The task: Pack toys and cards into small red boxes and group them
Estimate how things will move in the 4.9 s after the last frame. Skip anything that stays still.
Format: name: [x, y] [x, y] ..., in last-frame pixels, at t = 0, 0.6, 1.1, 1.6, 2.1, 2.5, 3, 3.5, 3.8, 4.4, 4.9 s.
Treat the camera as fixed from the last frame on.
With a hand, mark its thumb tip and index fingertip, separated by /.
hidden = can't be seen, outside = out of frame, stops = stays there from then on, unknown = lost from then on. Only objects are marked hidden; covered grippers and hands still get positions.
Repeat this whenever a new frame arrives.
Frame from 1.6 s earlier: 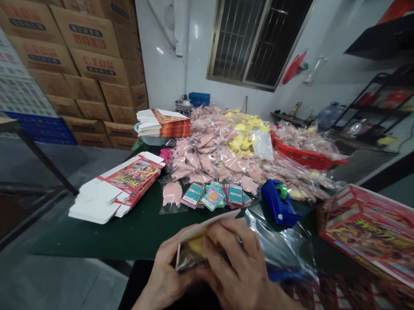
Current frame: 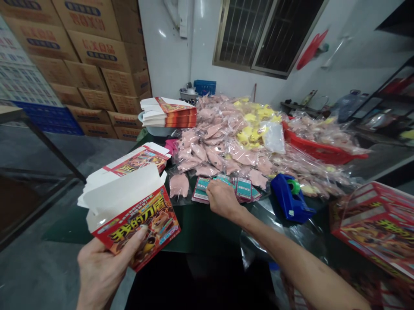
small red printed box: [134, 222] [139, 222] [146, 221] [150, 220] [147, 220] [154, 218] [203, 219] [206, 229] [202, 226] [202, 213] [206, 218]
bunch of printed cards: hidden hidden [224, 186] [227, 187] [226, 186] [224, 188] [282, 179] [212, 218] [210, 210] [209, 197] hidden
left hand: [142, 230]/[135, 225] [149, 229]/[141, 221] [152, 229]/[145, 223] [156, 231]/[148, 224] [155, 230]/[147, 226] [161, 227]/[155, 219] [196, 237]/[198, 223] [207, 249]/[211, 227] [202, 237]/[193, 202] [181, 200]/[185, 196] [190, 195]/[184, 197]
right hand: [208, 191]/[208, 196] [212, 185]/[203, 182] [219, 204]/[224, 195] [223, 201]/[223, 204] [227, 193]/[223, 199] [220, 198]/[224, 201] [305, 171]/[304, 177] [227, 232]/[220, 218] [221, 229]/[222, 206] [226, 205]/[223, 194] [233, 213]/[227, 206]

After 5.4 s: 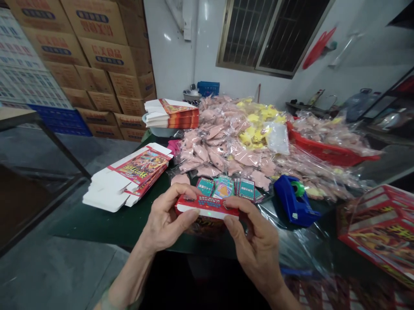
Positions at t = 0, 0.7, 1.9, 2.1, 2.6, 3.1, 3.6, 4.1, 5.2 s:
small red printed box: [207, 214] [204, 223] [204, 211] [206, 209] [202, 209] [199, 208] [208, 212] [209, 211] [206, 214]
left hand: [196, 211]/[195, 201] [189, 214]/[193, 210] [205, 215]/[192, 193] [204, 215]/[191, 193] unknown
right hand: [228, 216]/[225, 205] [230, 223]/[225, 221] [312, 195]/[311, 196] [310, 196]/[309, 197] [317, 201]/[314, 201] [307, 211]/[310, 207] [274, 233]/[267, 237] [221, 215]/[236, 204] [225, 233]/[238, 194]

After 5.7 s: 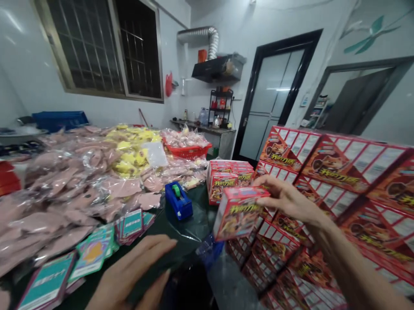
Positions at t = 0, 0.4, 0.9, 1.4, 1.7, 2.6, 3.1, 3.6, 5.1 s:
small red printed box: [239, 213] [255, 182] [244, 186] [242, 192] hidden hidden hidden hidden hidden
left hand: [173, 262]/[183, 240] [221, 194]/[229, 180] [221, 190]/[226, 179] [205, 198]/[212, 186] [107, 276]/[124, 246] unknown
right hand: [257, 201]/[255, 191] [271, 175]/[274, 171] [254, 176]/[253, 173] [251, 184]/[259, 169] [177, 210]/[175, 201] unknown

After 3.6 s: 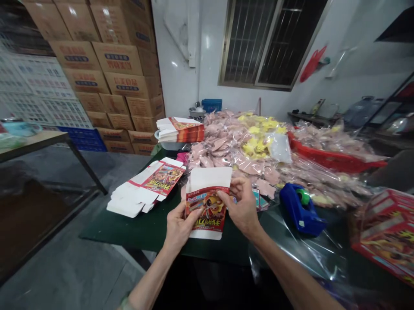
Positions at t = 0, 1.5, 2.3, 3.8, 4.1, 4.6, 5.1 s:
small red printed box: [207, 207] [237, 206] [218, 205] [221, 210] [222, 212] [217, 211] [213, 215]
left hand: [202, 210]/[200, 202] [199, 209]/[201, 201] [199, 215]/[204, 207] [210, 216]/[203, 199] [209, 213]/[200, 198] [210, 211]/[201, 201] [210, 214]/[199, 199]
right hand: [221, 193]/[229, 185] [236, 207]/[235, 203] [230, 227]/[226, 207] [321, 207]/[326, 218] [318, 219]/[316, 219] [296, 235]/[293, 237] [223, 217]/[238, 200]

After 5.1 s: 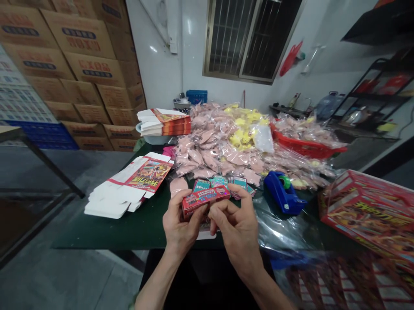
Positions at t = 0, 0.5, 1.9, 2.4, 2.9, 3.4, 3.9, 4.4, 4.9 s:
small red printed box: [206, 206] [206, 207] [220, 205] [220, 211] [221, 218] [221, 223] [228, 224] [213, 212] [208, 213]
yellow toy in clear bag: hidden hidden hidden hidden [277, 142] [255, 187] [241, 185] [221, 181] [212, 195]
right hand: [214, 208]/[228, 190] [210, 197]/[223, 189] [233, 182]/[224, 168] [249, 159]/[252, 157] [272, 138]/[271, 138] [248, 180]/[243, 184] [236, 188]/[238, 192] [247, 176]/[236, 139] [225, 197]/[215, 183]

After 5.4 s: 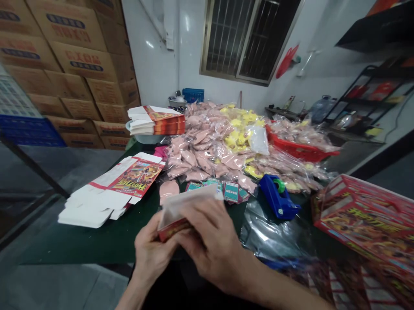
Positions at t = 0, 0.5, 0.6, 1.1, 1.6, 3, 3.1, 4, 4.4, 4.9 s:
small red printed box: [184, 220] [160, 215] [160, 215] [159, 215] [161, 217] [191, 229] [191, 229] stops
bunch of printed cards: [232, 192] [232, 190] [233, 189] [236, 190] [216, 191] [206, 214] [206, 209] [194, 208] [193, 205] [188, 212]
left hand: [181, 228]/[173, 213] [163, 221]/[153, 214] [162, 221]/[152, 217] [161, 221]/[151, 217] [162, 223]/[152, 221] [188, 240]/[184, 221] [188, 240]/[184, 220] [187, 240]/[179, 213] stops
right hand: [188, 229]/[187, 214] [236, 199]/[235, 201] [237, 198]/[235, 202] [239, 199]/[241, 203] [217, 200]/[218, 195] [224, 211]/[216, 211] [225, 207]/[219, 205] [223, 208]/[214, 209] [223, 209]/[214, 215] [213, 208]/[199, 214]

